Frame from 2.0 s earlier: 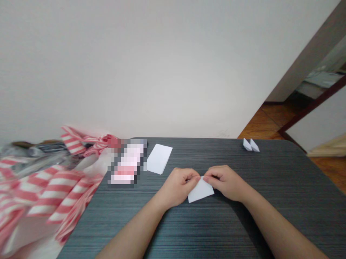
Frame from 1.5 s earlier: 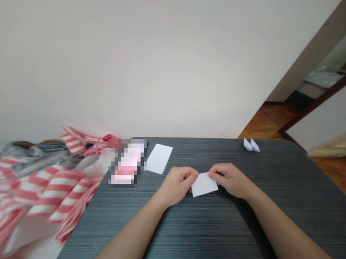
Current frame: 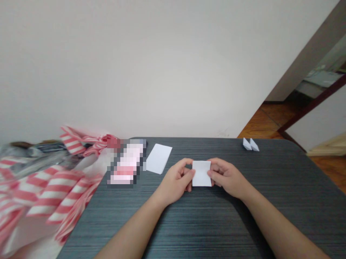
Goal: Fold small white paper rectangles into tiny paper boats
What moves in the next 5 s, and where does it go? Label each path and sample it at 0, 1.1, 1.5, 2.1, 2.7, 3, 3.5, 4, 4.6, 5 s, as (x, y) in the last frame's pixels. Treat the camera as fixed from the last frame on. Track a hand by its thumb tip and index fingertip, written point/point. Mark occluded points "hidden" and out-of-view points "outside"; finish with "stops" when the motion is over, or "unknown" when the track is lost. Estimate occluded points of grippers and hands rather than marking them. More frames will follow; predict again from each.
small white folded paper: (201, 173) (202, 174) (203, 174) (203, 174) (203, 174) (203, 173) (203, 174) (203, 174) (204, 179) (205, 181)
left hand: (197, 171)/(197, 167) (199, 173)/(198, 166) (199, 172)/(199, 179) (199, 173)/(200, 179) (198, 173)/(199, 182) (199, 173)/(199, 182) (197, 173)/(199, 183) (198, 174)/(200, 185) (199, 177)/(201, 188) (200, 178)/(202, 189)
right hand: (207, 173)/(203, 169) (207, 172)/(200, 173) (207, 172)/(201, 171) (206, 174)/(200, 174) (206, 174)/(201, 174) (206, 174)/(201, 174) (205, 175)/(201, 174) (205, 174)/(203, 176) (202, 174)/(201, 180) (202, 174)/(201, 179)

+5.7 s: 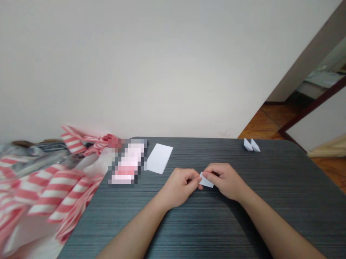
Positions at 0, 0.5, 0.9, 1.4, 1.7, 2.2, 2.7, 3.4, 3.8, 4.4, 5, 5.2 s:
small white folded paper: (206, 181) (206, 180) (205, 178) (204, 178) (204, 176) (205, 173) (202, 182) (204, 183) (201, 177) (202, 177) (203, 174) (202, 173)
left hand: (200, 178)/(203, 189) (199, 178)/(201, 188) (198, 177)/(200, 187) (198, 176)/(199, 186) (199, 175)/(199, 185) (201, 174)/(200, 184) (200, 176)/(200, 188) (201, 180)/(197, 193) (199, 175)/(195, 189) (200, 174)/(196, 189) (200, 174)/(200, 184) (199, 174)/(201, 183)
right hand: (204, 174)/(204, 182) (205, 173)/(204, 181) (206, 175)/(206, 183) (208, 174)/(209, 183) (210, 172)/(211, 182) (210, 170)/(212, 180) (205, 176)/(208, 185) (206, 174)/(206, 179) (206, 175)/(207, 181) (208, 174)/(211, 183) stops

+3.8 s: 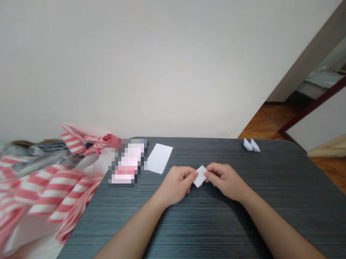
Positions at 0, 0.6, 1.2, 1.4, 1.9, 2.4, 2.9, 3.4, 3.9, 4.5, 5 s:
small white folded paper: (200, 176) (201, 176) (202, 173) (201, 172) (201, 169) (201, 175) (200, 174) (200, 176) (203, 176) (203, 178) (204, 174)
left hand: (198, 174)/(194, 188) (199, 173)/(195, 188) (199, 173)/(200, 184) (199, 173)/(200, 182) (199, 174)/(202, 174) (198, 172)/(199, 182) (198, 171)/(198, 182) (198, 173)/(198, 185) (202, 179)/(201, 186) (202, 176)/(198, 188) (200, 173)/(199, 183)
right hand: (205, 174)/(206, 180) (207, 173)/(210, 182) (208, 170)/(211, 179) (207, 171)/(212, 180) (208, 171)/(213, 181) (207, 175)/(212, 184) (203, 185)/(204, 179) (204, 177)/(204, 182) (205, 172)/(206, 177) (206, 173)/(205, 176) (203, 176)/(203, 175)

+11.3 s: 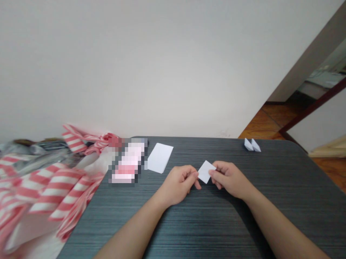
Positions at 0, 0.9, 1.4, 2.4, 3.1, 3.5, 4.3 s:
left hand: (200, 173)/(199, 187) (200, 174)/(199, 188) (200, 174)/(198, 188) (201, 174)/(200, 183) (201, 173)/(200, 180) (204, 176)/(203, 180) (201, 172)/(199, 175)
right hand: (208, 172)/(213, 181) (206, 174)/(211, 183) (208, 173)/(213, 182) (207, 177)/(210, 184) (205, 175)/(207, 180) (207, 175)/(207, 180) (207, 172)/(206, 176)

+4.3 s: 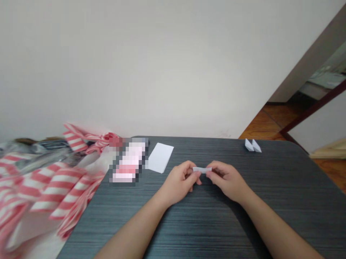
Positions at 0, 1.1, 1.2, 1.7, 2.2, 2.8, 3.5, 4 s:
right hand: (207, 173)/(206, 176) (207, 179)/(203, 178) (207, 178)/(203, 179) (207, 176)/(206, 178) (206, 176)/(204, 173) (207, 175)/(207, 183) stops

